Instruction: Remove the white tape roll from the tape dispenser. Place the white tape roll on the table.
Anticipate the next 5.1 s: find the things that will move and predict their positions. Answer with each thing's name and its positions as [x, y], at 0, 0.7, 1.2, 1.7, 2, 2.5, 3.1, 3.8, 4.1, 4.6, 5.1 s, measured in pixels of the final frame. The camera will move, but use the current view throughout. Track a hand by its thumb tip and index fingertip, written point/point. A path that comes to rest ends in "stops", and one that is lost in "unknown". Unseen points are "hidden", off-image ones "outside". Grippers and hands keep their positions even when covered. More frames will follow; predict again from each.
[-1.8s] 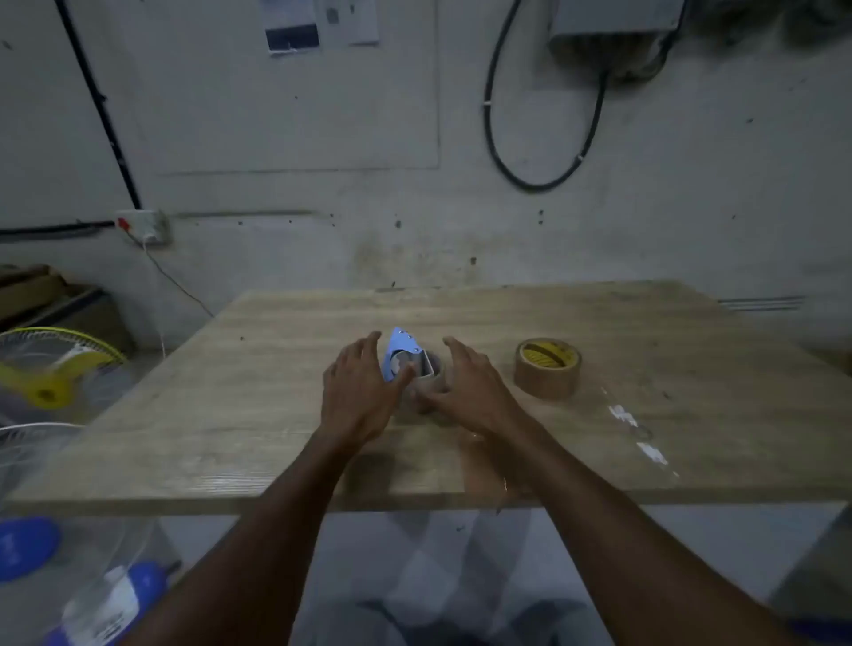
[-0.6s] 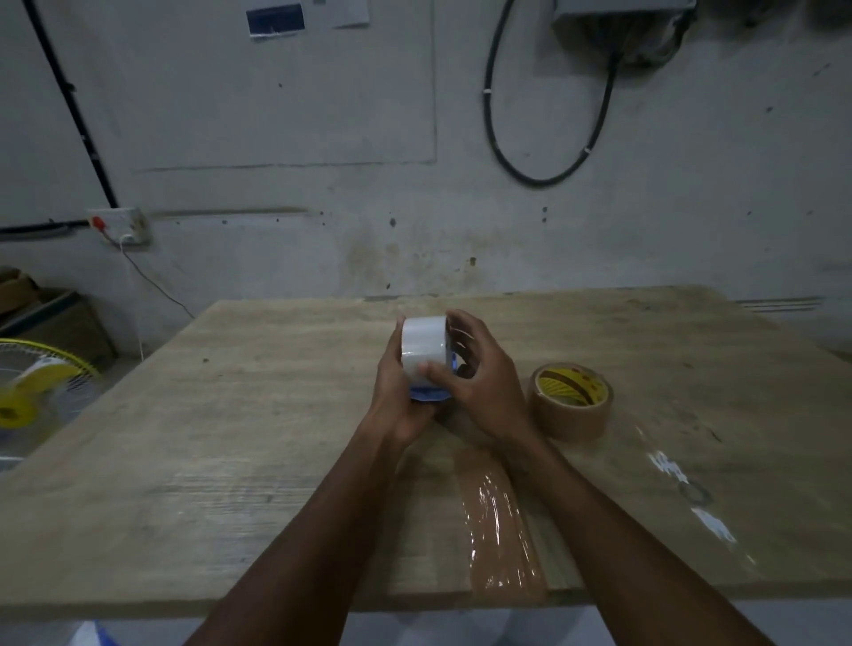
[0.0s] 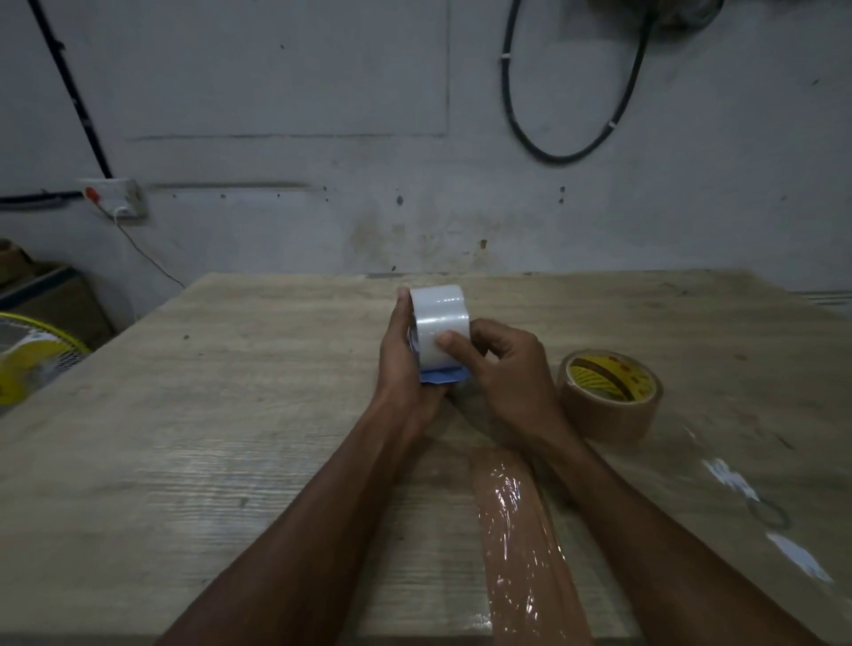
blue tape dispenser: [441, 368] [452, 378] [464, 383] [451, 376] [455, 376] [448, 371] [426, 343] [424, 342] [424, 343] [443, 345] [460, 343]
white tape roll: [441, 326] [450, 331] [469, 329] [451, 323] [457, 325] [462, 324] [485, 311] [495, 297] [500, 295] [521, 282] [629, 216]
left hand: [411, 296]/[451, 312] [423, 307]/[458, 322] [438, 309]/[468, 323] [420, 312]/[461, 328] [429, 311]/[464, 322] [426, 311]/[464, 329] [400, 313]/[433, 316] [390, 315]/[432, 320] [392, 318]/[427, 326] [414, 322]/[457, 327] [455, 299]/[485, 325]
right hand: [442, 336]/[439, 330] [450, 330]/[448, 314] [475, 296]/[470, 326] [436, 350]/[470, 271] [444, 345]/[474, 273] [454, 336]/[481, 274] [482, 316]/[507, 271] [529, 282]/[484, 290] [535, 281]/[491, 287] [551, 278]/[516, 279] [651, 226]/[629, 222]

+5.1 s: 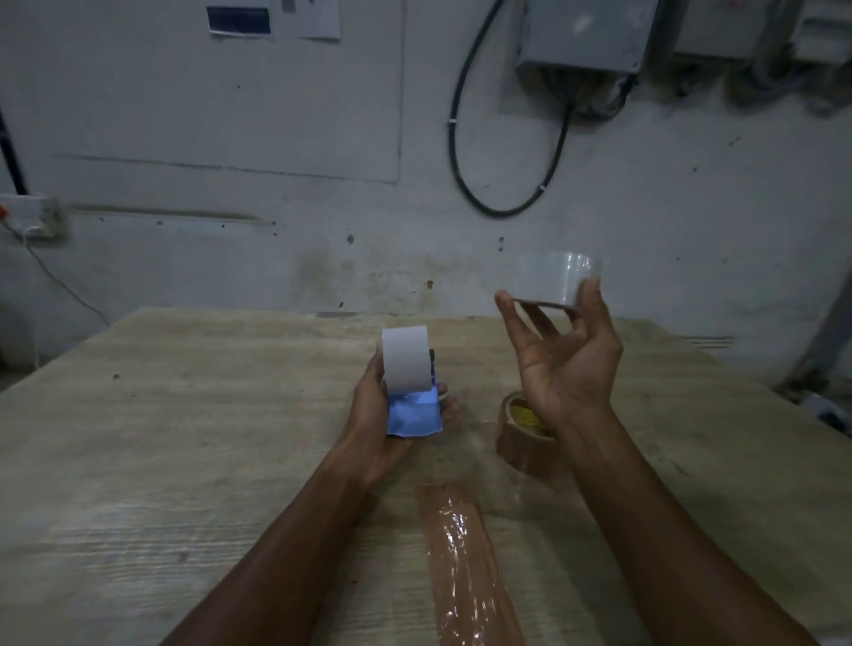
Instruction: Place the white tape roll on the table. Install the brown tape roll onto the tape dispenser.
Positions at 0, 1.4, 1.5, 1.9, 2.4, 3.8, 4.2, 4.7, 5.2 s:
blue tape dispenser: [411, 385] [409, 391] [410, 391] [408, 392] [413, 392] [399, 385] [402, 391] [402, 402] [400, 406]
white tape roll: [554, 281] [642, 358] [638, 362] [639, 380] [633, 398] stops
brown tape roll: [534, 434] [534, 434] [534, 434] [534, 434] [534, 434] [453, 342] [449, 364] [430, 372] [421, 371]
left hand: [407, 343]/[435, 368] [418, 361]/[428, 364] [417, 359]/[447, 360] [408, 363]/[447, 369] [426, 366]/[438, 374] [373, 346]/[411, 358] [385, 347]/[417, 352] [389, 347]/[418, 360] [384, 346]/[409, 360]
right hand: [572, 288]/[555, 283] [610, 370]/[667, 342] [607, 374]/[660, 347] [610, 389]/[662, 357] [607, 375]/[657, 345] [466, 336]/[451, 327] [456, 351]/[440, 346] [439, 358]/[425, 350] [433, 365]/[424, 361]

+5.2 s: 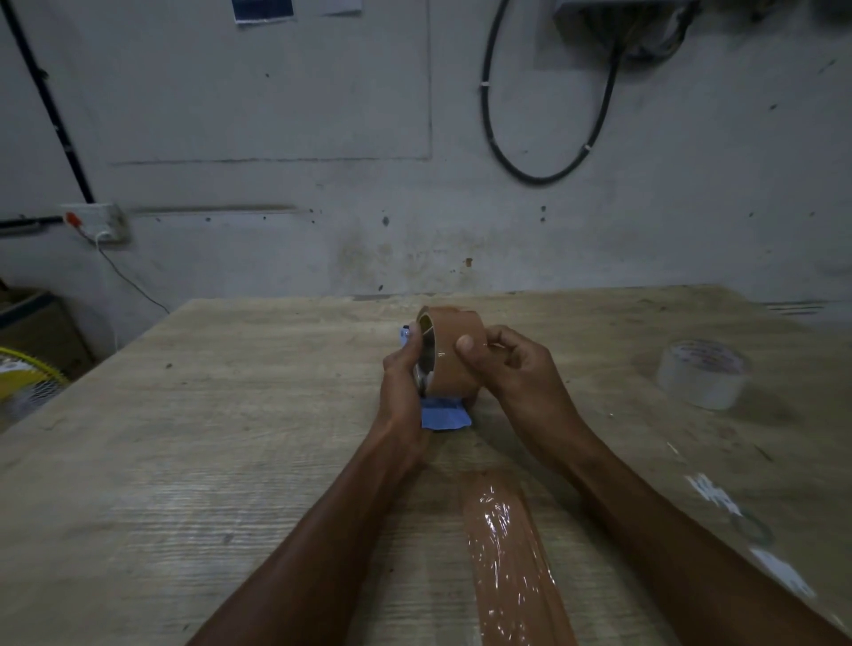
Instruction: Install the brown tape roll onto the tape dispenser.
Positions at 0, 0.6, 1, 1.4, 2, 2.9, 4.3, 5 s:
blue tape dispenser: [437, 389] [430, 395] [426, 397] [424, 395] [431, 396] [451, 391] [465, 396] [463, 391]
brown tape roll: [453, 352] [442, 366] [436, 372] [435, 371] [450, 376] [474, 375] [486, 386] [481, 385]
left hand: [416, 327]/[444, 341] [407, 329]/[451, 341] [406, 327]/[452, 350] [407, 321]/[447, 341] [430, 330]/[455, 341] [466, 325]/[486, 352] [498, 380]/[482, 338] [487, 373]/[478, 337]
right hand: [468, 345]/[458, 341] [450, 367]/[439, 361] [437, 380]/[427, 369] [432, 386]/[435, 370] [459, 353]/[473, 323] [492, 332]/[497, 332] [499, 317]/[498, 322] [487, 329]/[485, 321]

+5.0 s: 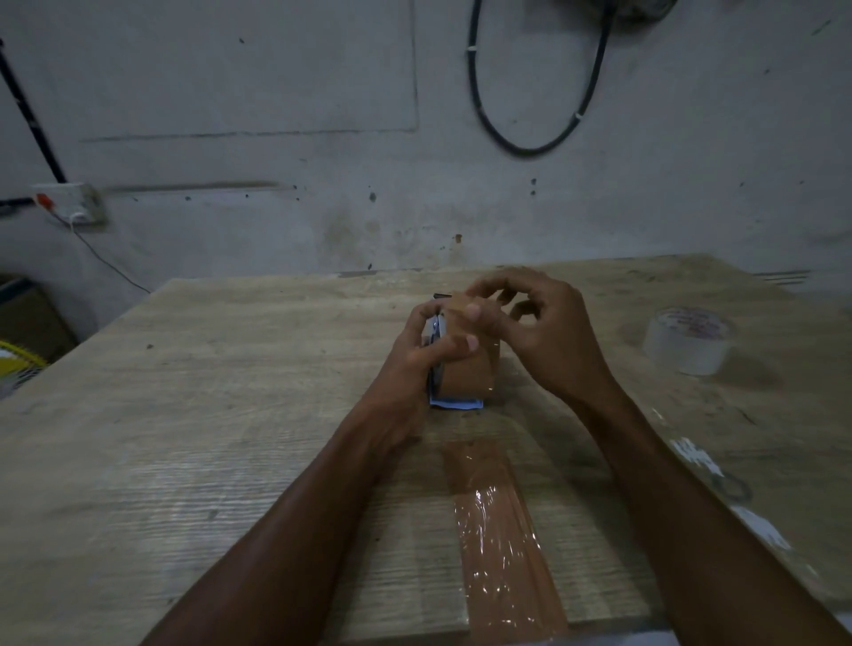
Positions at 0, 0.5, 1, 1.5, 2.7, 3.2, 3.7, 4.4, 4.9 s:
blue tape dispenser: [449, 362] [449, 346] stops
brown tape roll: [467, 356] [475, 352] [470, 369] [465, 375] [470, 376] [468, 378] [468, 379] [475, 380] [479, 380]
left hand: [472, 344]/[464, 308] [489, 357]/[467, 297] [469, 316]/[456, 318] [474, 340]/[462, 293] [490, 313]/[471, 287] [491, 323]/[476, 291] [489, 322]/[471, 296] [490, 321]/[471, 293] [487, 319]/[459, 288]
right hand: [471, 298]/[469, 289] [489, 277]/[486, 277] [478, 283]/[472, 287] [490, 282]/[480, 293] [498, 271]/[482, 291] [495, 283]/[494, 305] [492, 288]/[489, 305] [482, 275]/[478, 286] [479, 269]/[476, 296]

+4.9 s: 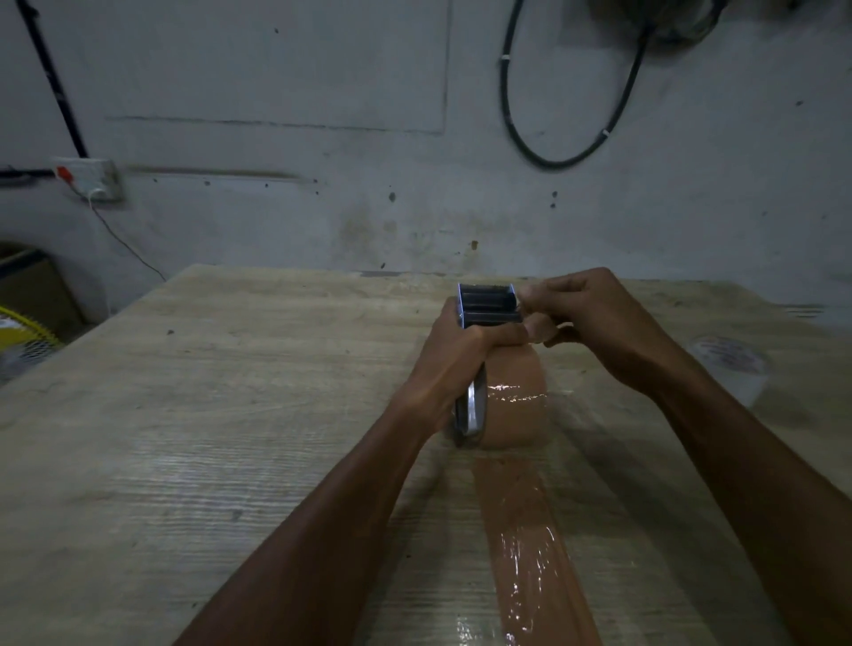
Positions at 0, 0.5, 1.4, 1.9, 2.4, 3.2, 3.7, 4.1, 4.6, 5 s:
right hand: [524, 283]/[517, 310] [523, 301]/[516, 294] [524, 292]/[513, 294] [515, 280]/[512, 285] [523, 288]/[522, 293] [515, 299]/[516, 297] [508, 296]/[510, 294] [514, 298]/[510, 293] [514, 291]/[520, 299] [500, 282]/[507, 290]

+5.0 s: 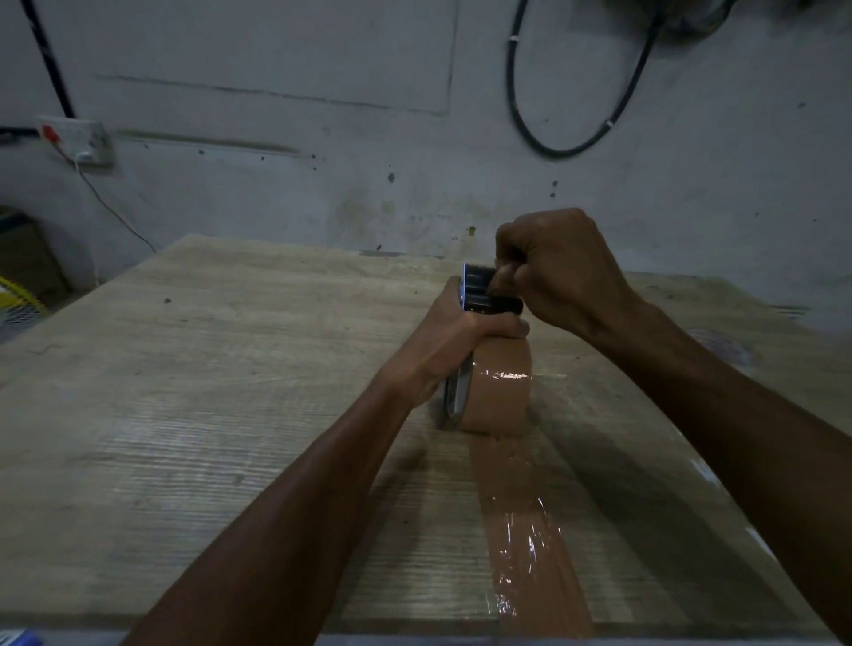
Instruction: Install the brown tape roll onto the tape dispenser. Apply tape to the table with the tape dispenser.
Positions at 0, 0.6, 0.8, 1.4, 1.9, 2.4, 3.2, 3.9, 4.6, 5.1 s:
blue tape dispenser: [482, 332] [485, 335] [483, 335] [478, 332] [465, 333] [480, 313] [570, 357] [625, 534] [587, 559] [587, 569]
brown tape roll: [497, 384] [497, 384] [495, 384] [495, 378] [495, 368] [538, 318] [569, 435] [624, 639] outside outside
left hand: [522, 327]/[502, 287] [528, 329]/[507, 289] [533, 328]/[511, 290] [508, 307]/[505, 286] [491, 309]/[489, 291] [515, 298]/[489, 290] [598, 205]/[582, 244] [573, 394]/[537, 396] [526, 425]/[498, 425] [531, 451]/[482, 413]
right hand: [505, 264]/[511, 272] [508, 246]/[498, 256] [505, 247]/[501, 251] [510, 243]/[506, 245] [564, 205]/[560, 201] [485, 428]/[502, 372] [553, 366]/[544, 365] [603, 494]/[563, 509] [565, 506]/[561, 575] [564, 518]/[563, 600]

